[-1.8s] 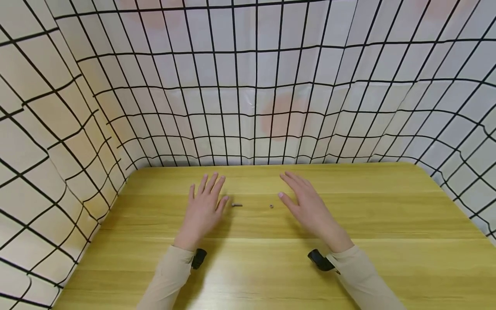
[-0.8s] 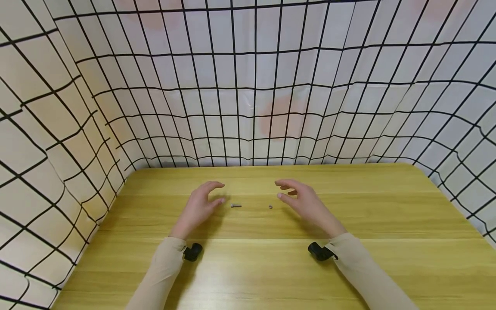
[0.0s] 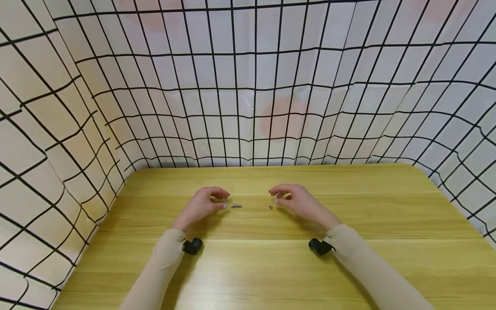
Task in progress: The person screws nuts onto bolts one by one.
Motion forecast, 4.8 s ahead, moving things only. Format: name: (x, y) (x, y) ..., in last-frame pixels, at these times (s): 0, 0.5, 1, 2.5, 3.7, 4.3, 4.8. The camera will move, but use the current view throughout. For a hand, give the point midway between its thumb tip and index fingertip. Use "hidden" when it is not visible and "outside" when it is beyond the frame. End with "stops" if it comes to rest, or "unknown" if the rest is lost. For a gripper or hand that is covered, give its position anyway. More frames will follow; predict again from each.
small metal bolt: (236, 207) (236, 207) (236, 206) (236, 206) (232, 196) (232, 188) (234, 182)
left hand: (239, 200) (241, 203) (243, 206) (244, 205) (239, 195) (239, 187) (241, 183)
right hand: (280, 195) (278, 202) stops

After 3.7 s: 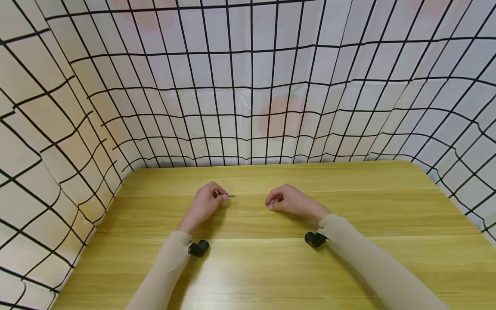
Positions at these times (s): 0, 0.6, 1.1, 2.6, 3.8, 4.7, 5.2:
small metal bolt: (230, 195) (230, 187) (232, 182) (235, 176) (238, 177) (241, 175) (244, 175)
small metal nut: (268, 205) (269, 206) (269, 203) (271, 176) (262, 175) (255, 174) (252, 174)
left hand: (237, 195) (237, 186) (239, 182) (242, 177) (245, 176) (247, 175) (249, 175)
right hand: (276, 205) (277, 205) (277, 204) (279, 177) (270, 176) (265, 175) (262, 174)

